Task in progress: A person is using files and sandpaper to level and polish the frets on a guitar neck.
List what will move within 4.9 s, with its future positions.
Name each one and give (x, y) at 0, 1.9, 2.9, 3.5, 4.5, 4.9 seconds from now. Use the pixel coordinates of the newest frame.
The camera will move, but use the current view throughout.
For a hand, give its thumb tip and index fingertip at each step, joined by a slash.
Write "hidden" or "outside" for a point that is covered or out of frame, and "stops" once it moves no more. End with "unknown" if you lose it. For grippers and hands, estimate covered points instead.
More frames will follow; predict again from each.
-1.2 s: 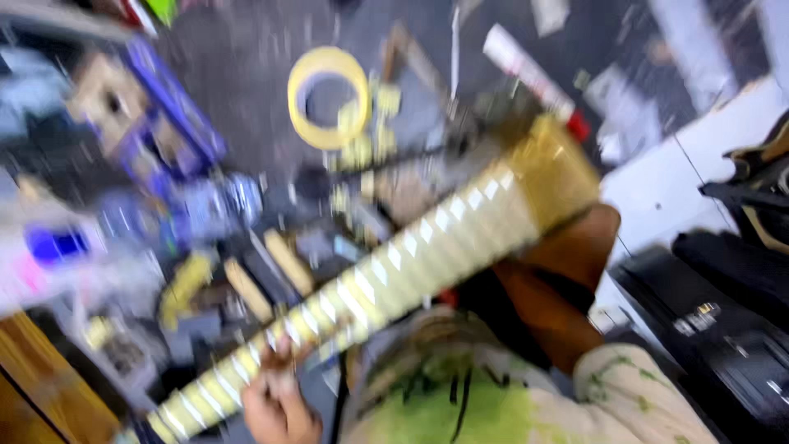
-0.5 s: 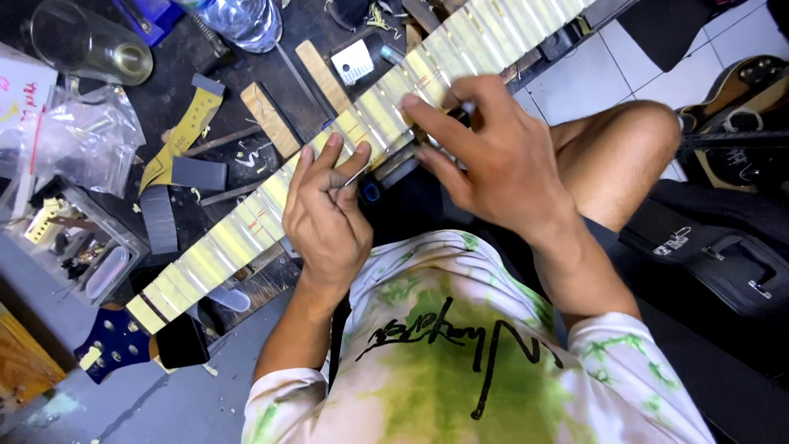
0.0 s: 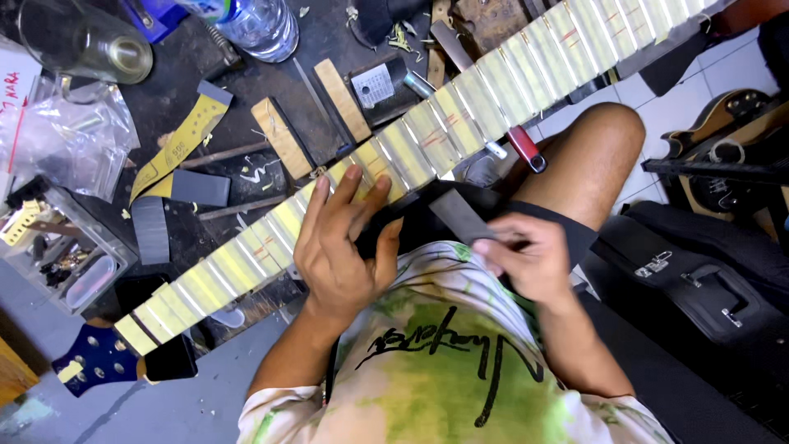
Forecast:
guitar neck covered in masking tape: (370, 166) (398, 158) (378, 161) stops
short metal fret straightedge: (365, 220) (392, 165) (394, 109) (393, 110) (392, 112) (411, 132)
left hand: (405, 222)/(367, 201) (406, 166)/(389, 126) (353, 138)/(369, 116) (353, 138)/(369, 116) (366, 133)/(368, 114) (376, 153)/(385, 145)
right hand: (479, 245)/(480, 234) outside (442, 86)/(410, 88) (440, 84)/(410, 90) (424, 87)/(406, 88) (451, 111)/(431, 119)

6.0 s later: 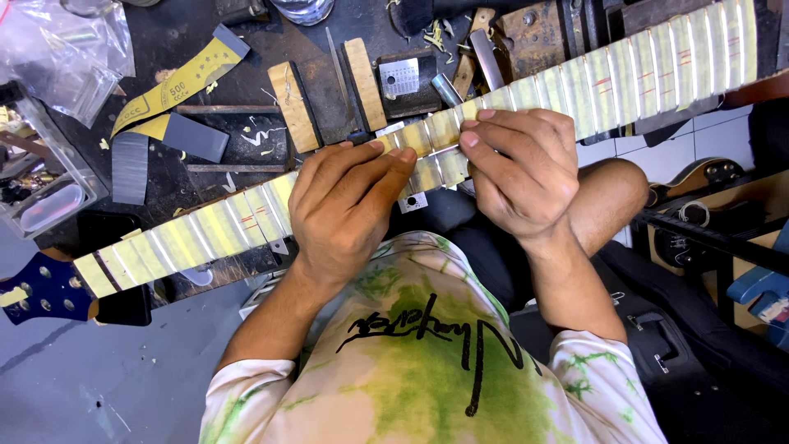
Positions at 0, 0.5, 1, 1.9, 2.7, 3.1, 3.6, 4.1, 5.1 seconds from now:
short metal fret straightedge: (439, 152) (449, 182) (448, 178) (448, 185) (451, 187) (451, 187) (464, 107) (462, 102) (472, 127)
left hand: (410, 161)/(409, 165) (424, 190)/(424, 191) (422, 190)/(426, 185) (421, 197)/(424, 195) (424, 193)/(425, 201) (426, 190)/(426, 201) (403, 126)/(434, 117) (394, 129)/(429, 109) (422, 142)/(440, 136)
right hand: (471, 139)/(462, 145) (482, 159)/(465, 170) (477, 158)/(462, 169) (476, 167)/(466, 177) (478, 175)/(466, 182) (477, 174)/(465, 183) (522, 94)/(494, 88) (517, 92)/(493, 87) (514, 112)/(504, 116)

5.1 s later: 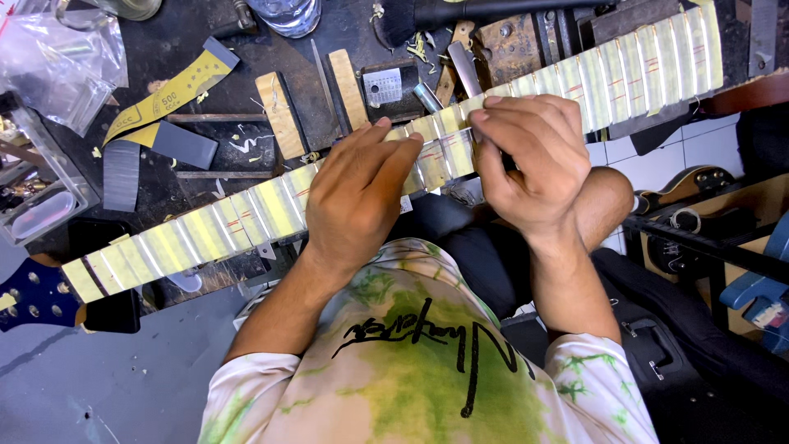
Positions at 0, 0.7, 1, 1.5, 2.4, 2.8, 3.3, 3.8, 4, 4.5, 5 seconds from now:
short metal fret straightedge: (446, 134) (446, 138) (445, 139) (455, 175) (459, 184) (458, 183) (458, 180) (459, 180) (459, 180) (478, 116) (468, 99)
left hand: (398, 148)/(416, 143) (409, 143)/(415, 150) (408, 144)/(416, 151) (430, 181)/(434, 182) (433, 189)/(438, 190) (429, 192)/(437, 188) (431, 189)/(435, 191) (428, 189)/(435, 190) (428, 191)/(436, 191) (436, 133)/(446, 134) (416, 117)/(437, 113)
right hand: (485, 120)/(475, 124) (482, 123)/(471, 130) (488, 124)/(471, 130) (489, 154)/(474, 160) (487, 165)/(480, 172) (486, 162)/(478, 172) (486, 158)/(474, 174) (488, 159)/(476, 172) (484, 159)/(475, 176) (526, 106)/(508, 103) (524, 93)/(496, 84)

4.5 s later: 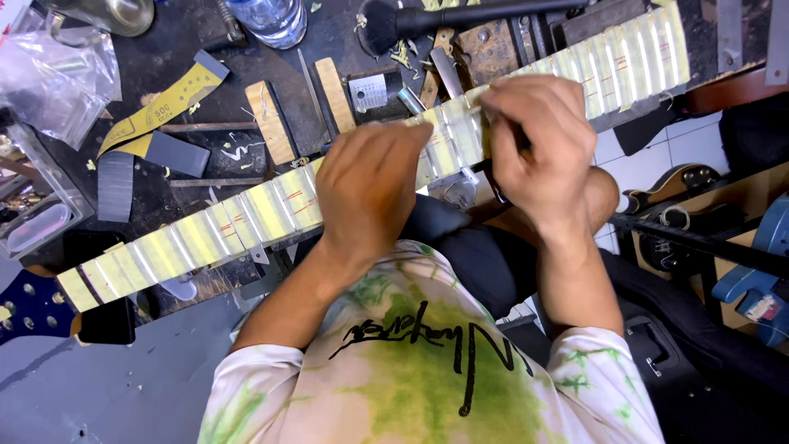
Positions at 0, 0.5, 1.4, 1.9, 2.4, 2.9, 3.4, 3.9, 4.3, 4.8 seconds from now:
short metal fret straightedge: (457, 115) (447, 99) (459, 136) (460, 141) (461, 142) (471, 170) (470, 169) (471, 169) (478, 139) (471, 93)
left hand: (418, 132)/(428, 133) (398, 118)/(418, 113) (427, 148)/(433, 146) (433, 146)/(435, 151) (436, 148)/(434, 152) (444, 176)/(447, 175) (445, 175)/(450, 174) (447, 178)/(450, 179) (436, 153)/(448, 153) (440, 111)/(444, 101)
right hand: (503, 104)/(485, 101) (500, 92)/(473, 84) (500, 123)/(480, 125) (491, 121)/(479, 130) (492, 123)/(480, 128) (501, 150)/(489, 158) (499, 147)/(488, 157) (497, 148)/(485, 160) (519, 130)/(502, 133) (527, 84)/(497, 75)

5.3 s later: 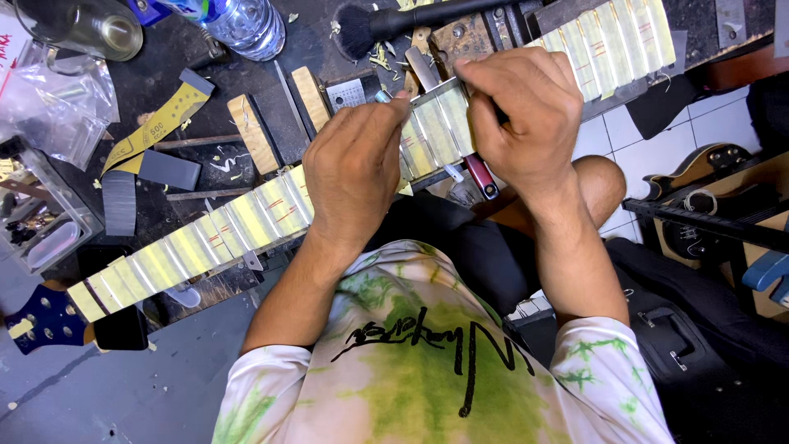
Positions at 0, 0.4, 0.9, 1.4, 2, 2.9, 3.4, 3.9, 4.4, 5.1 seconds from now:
short metal fret straightedge: (433, 90) (436, 94) (448, 117) (464, 145) (465, 151) (462, 149) (454, 128) (459, 126) (466, 75) (465, 75)
left hand: (407, 107)/(404, 111) (410, 109)/(405, 115) (411, 133)/(419, 137) (432, 162)/(437, 160) (440, 159)/(439, 165) (432, 161)/(438, 157) (425, 141)/(428, 139) (420, 140)/(429, 138) (433, 96)/(434, 92) (425, 97)/(435, 90)
right hand: (490, 80)/(458, 69) (488, 85)/(461, 73) (491, 99)/(474, 102) (501, 124)/(483, 127) (501, 128)/(484, 137) (501, 126)/(484, 134) (493, 108)/(474, 114) (502, 108)/(485, 110) (525, 65)/(494, 55) (522, 63)/(493, 52)

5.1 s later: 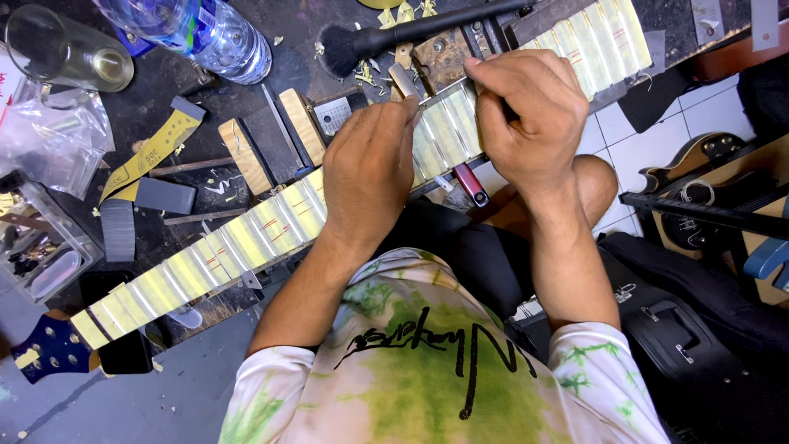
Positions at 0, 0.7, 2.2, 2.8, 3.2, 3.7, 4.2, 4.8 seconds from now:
short metal fret straightedge: (443, 91) (453, 112) (472, 152) (475, 157) (474, 158) (473, 158) (471, 124) (465, 80)
left hand: (405, 114)/(414, 108) (423, 128)/(421, 134) (447, 167)/(443, 173) (452, 170)/(443, 181) (450, 170)/(446, 179) (450, 167)/(446, 178) (439, 144)/(443, 139) (434, 102)/(436, 102)
right hand: (497, 77)/(468, 69) (501, 97)/(479, 90) (504, 129)/(492, 136) (506, 136)/(496, 143) (505, 137)/(497, 142) (505, 134)/(495, 141) (513, 107)/(496, 102) (513, 64)/(489, 60)

